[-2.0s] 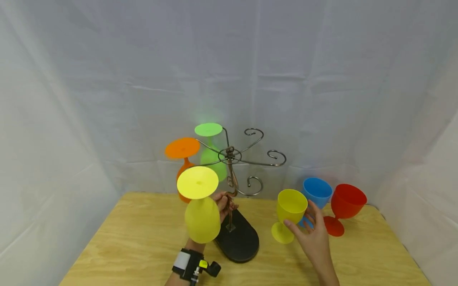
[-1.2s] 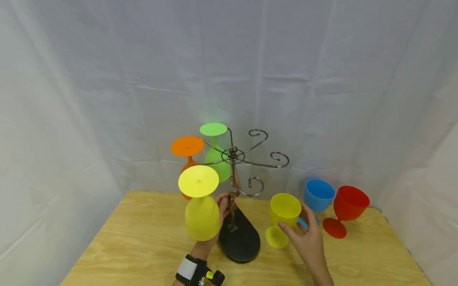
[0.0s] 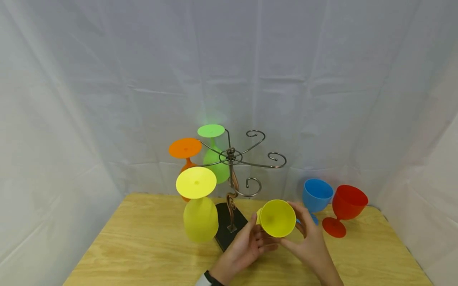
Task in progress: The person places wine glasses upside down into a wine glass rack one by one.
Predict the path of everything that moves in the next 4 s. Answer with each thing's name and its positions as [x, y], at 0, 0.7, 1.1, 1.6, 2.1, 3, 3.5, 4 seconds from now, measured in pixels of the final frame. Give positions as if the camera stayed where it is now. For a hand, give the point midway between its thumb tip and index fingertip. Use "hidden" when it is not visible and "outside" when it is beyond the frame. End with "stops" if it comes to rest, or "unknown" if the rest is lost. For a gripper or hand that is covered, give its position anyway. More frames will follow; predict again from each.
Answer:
yellow plastic wine glass: [276, 219] [271, 226] [270, 221] [274, 225] [279, 225] [273, 210] [261, 208] [251, 213]
left hand: [260, 216] [257, 214] [256, 212] [263, 215] [262, 216] [228, 212] [227, 198] [224, 199]
right hand: [274, 217] [274, 221] [274, 220] [271, 224] [274, 224] [268, 213] [257, 213] [246, 216]

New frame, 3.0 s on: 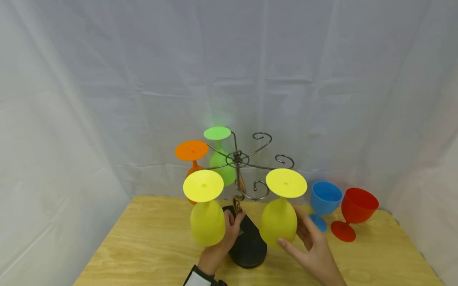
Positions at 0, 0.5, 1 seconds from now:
yellow plastic wine glass: [281, 213] [268, 211] [258, 215]
left hand: [234, 214] [233, 200] [231, 202]
right hand: [275, 216] [264, 216] [253, 219]

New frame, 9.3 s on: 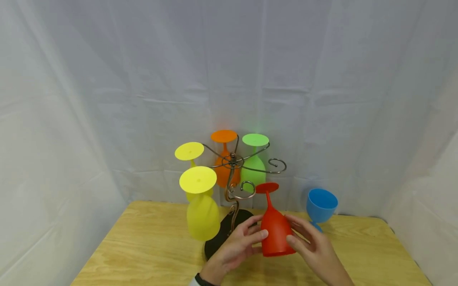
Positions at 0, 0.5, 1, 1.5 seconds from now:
left hand: [260, 219] [262, 222] [257, 223] [233, 228]

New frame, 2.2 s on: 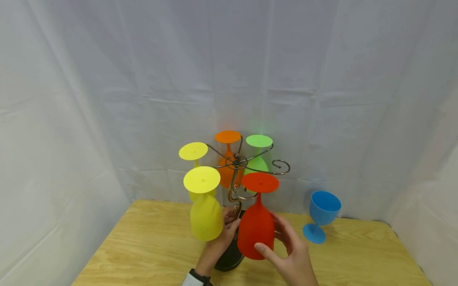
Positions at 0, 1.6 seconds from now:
red plastic wine glass: [257, 222] [243, 227]
right hand: [255, 221] [244, 227]

